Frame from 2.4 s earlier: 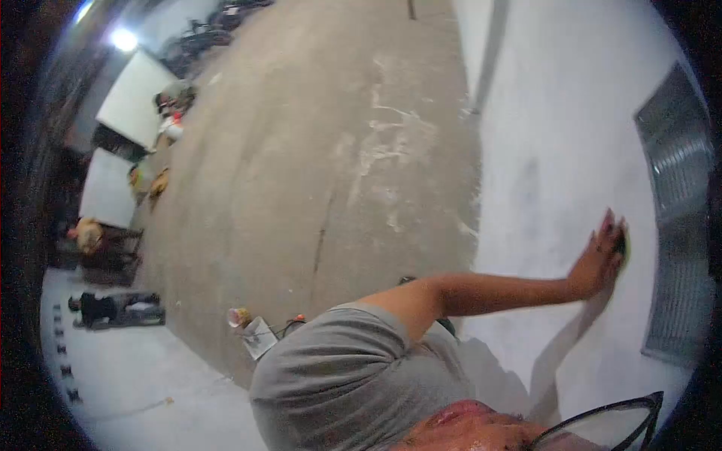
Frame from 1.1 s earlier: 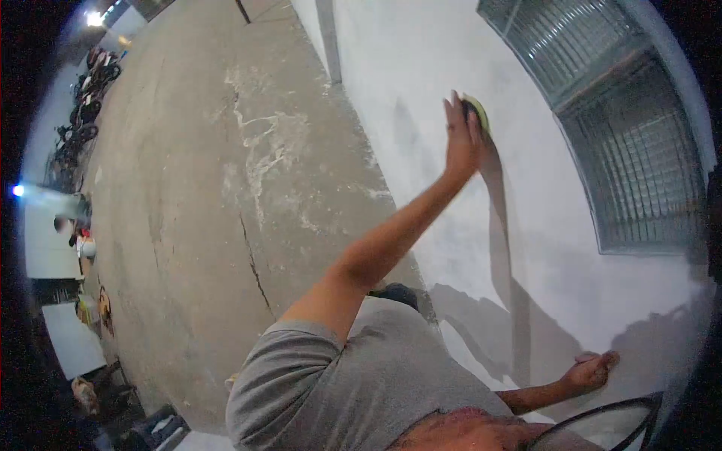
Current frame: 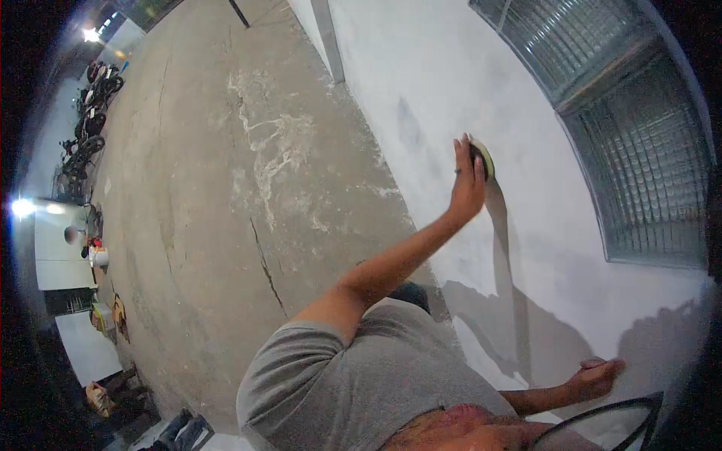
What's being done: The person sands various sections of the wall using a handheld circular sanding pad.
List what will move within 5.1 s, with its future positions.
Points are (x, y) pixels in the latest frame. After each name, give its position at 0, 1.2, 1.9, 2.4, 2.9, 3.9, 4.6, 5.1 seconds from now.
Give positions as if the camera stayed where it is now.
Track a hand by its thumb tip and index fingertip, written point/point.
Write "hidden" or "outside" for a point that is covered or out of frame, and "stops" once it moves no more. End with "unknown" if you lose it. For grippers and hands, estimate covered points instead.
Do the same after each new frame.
black and yellow circular sanding pad: (482, 159) (442, 137) (446, 150) (441, 145) (443, 150) (412, 201) (380, 220) (432, 215)
left hand: (479, 160)/(464, 139) (439, 136)/(429, 131) (441, 146)/(429, 141) (437, 144)/(430, 138) (438, 146)/(430, 142) (408, 191)/(414, 196) (381, 203)/(389, 206) (415, 232)/(436, 210)
right hand: (618, 362)/(591, 368) (623, 367)/(589, 371) (623, 366)/(589, 368) (620, 366)/(586, 372) (621, 367)/(587, 371) (612, 338)/(592, 346) (459, 155)/(463, 160) (390, 219)/(411, 204)

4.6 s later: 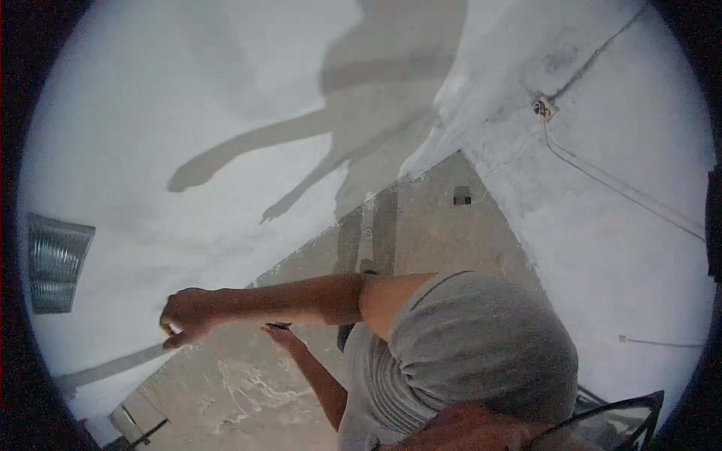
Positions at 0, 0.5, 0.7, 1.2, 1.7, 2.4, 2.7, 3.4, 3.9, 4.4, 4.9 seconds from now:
black and yellow circular sanding pad: (279, 326) (236, 322) (253, 330) (244, 350) (268, 287) (344, 222) (325, 199) (319, 123) (390, 69) (400, 68) (417, 59)
left hand: (262, 330)/(266, 318) (257, 327)/(234, 314) (275, 327)/(254, 312) (261, 353)/(245, 337) (261, 371)/(251, 361) (250, 375)/(241, 367) (251, 367)/(243, 358) (207, 256)/(170, 231) (193, 205)/(153, 193) (187, 193)/(149, 192) (177, 194)/(160, 196)
right hand: (171, 352)/(177, 334) (244, 360)/(230, 345) (255, 349)/(249, 333) (247, 356)/(245, 345) (272, 283)/(279, 278) (349, 220)/(342, 227) (335, 206)/(328, 213) (324, 142)/(327, 140) (399, 80)/(399, 84) (406, 79)/(408, 80) (424, 70)/(422, 69)

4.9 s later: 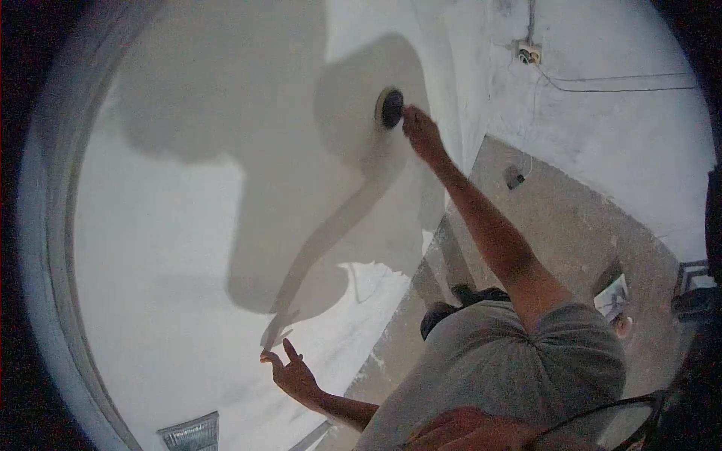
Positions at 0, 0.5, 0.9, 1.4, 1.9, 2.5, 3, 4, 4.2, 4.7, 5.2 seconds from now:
black and yellow circular sanding pad: (390, 108) (394, 104) (385, 134) (402, 111) (403, 101) (372, 141) (374, 158) (392, 121) (375, 130) (357, 46) (381, 59)
right hand: (404, 115)/(403, 112) (407, 116)/(405, 103) (403, 148)/(401, 133) (413, 113)/(411, 118) (413, 109)/(414, 106) (384, 139)/(385, 139) (390, 163)/(387, 164) (401, 128)/(398, 130) (386, 140)/(387, 134) (374, 39)/(376, 51) (395, 59)/(395, 67)

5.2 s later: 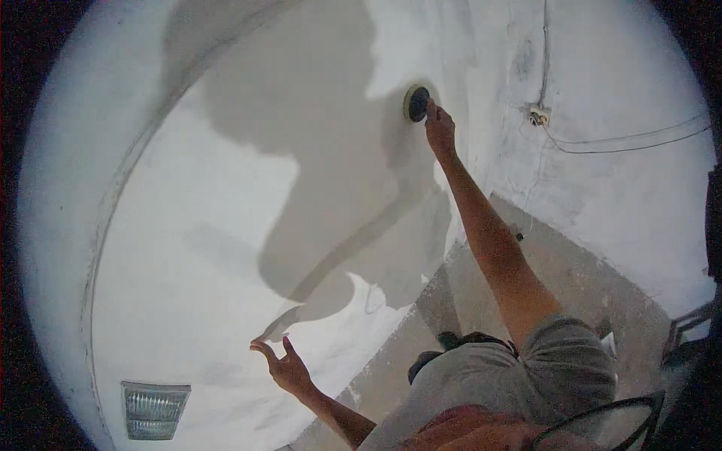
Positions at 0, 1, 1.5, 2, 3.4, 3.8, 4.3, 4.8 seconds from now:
black and yellow circular sanding pad: (417, 103) (409, 159) (407, 177) (409, 187) (405, 205) (405, 204) (407, 203) (425, 187)
right hand: (429, 104)/(427, 111) (420, 163)/(417, 165) (415, 189)/(418, 179) (419, 190)/(411, 196) (413, 208)/(412, 211) (407, 215)/(411, 207) (419, 204)/(412, 211) (437, 186)/(432, 196)

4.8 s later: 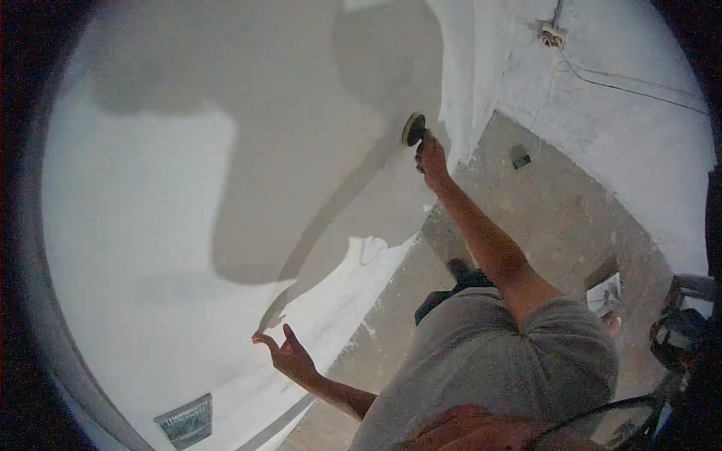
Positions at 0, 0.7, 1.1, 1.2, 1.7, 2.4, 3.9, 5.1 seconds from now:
black and yellow circular sanding pad: (414, 130) (425, 121) (406, 101) (406, 99) (381, 77) (218, 57) (181, 77) outside
left hand: (282, 329)/(248, 336) (280, 332)/(248, 338) (280, 334)/(250, 339) (280, 334)/(249, 339) (280, 338)/(251, 341) (268, 344)/(237, 355) (335, 335)/(327, 326) (394, 268)/(386, 258)
right hand: (429, 128)/(423, 140) (434, 121)/(426, 133) (412, 111)/(408, 110) (416, 105)/(414, 105) (382, 77)/(397, 76) (218, 59)/(247, 23) (171, 99)/(222, 61) outside

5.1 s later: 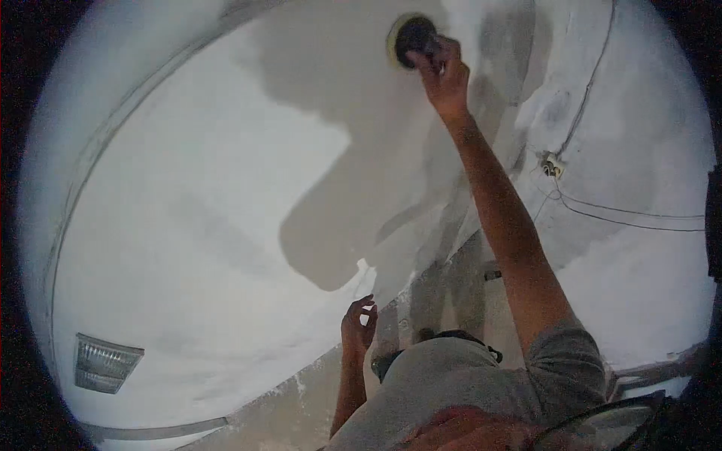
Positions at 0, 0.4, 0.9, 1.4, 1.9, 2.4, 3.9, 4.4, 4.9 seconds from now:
black and yellow circular sanding pad: (413, 41) (449, 23) (481, 7) (459, 29) (467, 54) (448, 87) (467, 43) (457, 61) (418, 83)
left hand: (374, 309)/(370, 297) (385, 295)/(381, 286) (392, 280)/(388, 270) (405, 277)/(401, 268) (369, 287)/(367, 287) (249, 363)/(251, 348) (214, 436)/(209, 414) outside/(193, 431) (206, 389)/(205, 380)
right hand: (414, 51)/(436, 41) (453, 30)/(470, 28) (478, 14)/(489, 9) (469, 35)/(478, 26) (467, 63)/(480, 50) (454, 92)/(465, 79) (464, 54)/(476, 50) (451, 69)/(469, 57) (414, 86)/(431, 70)

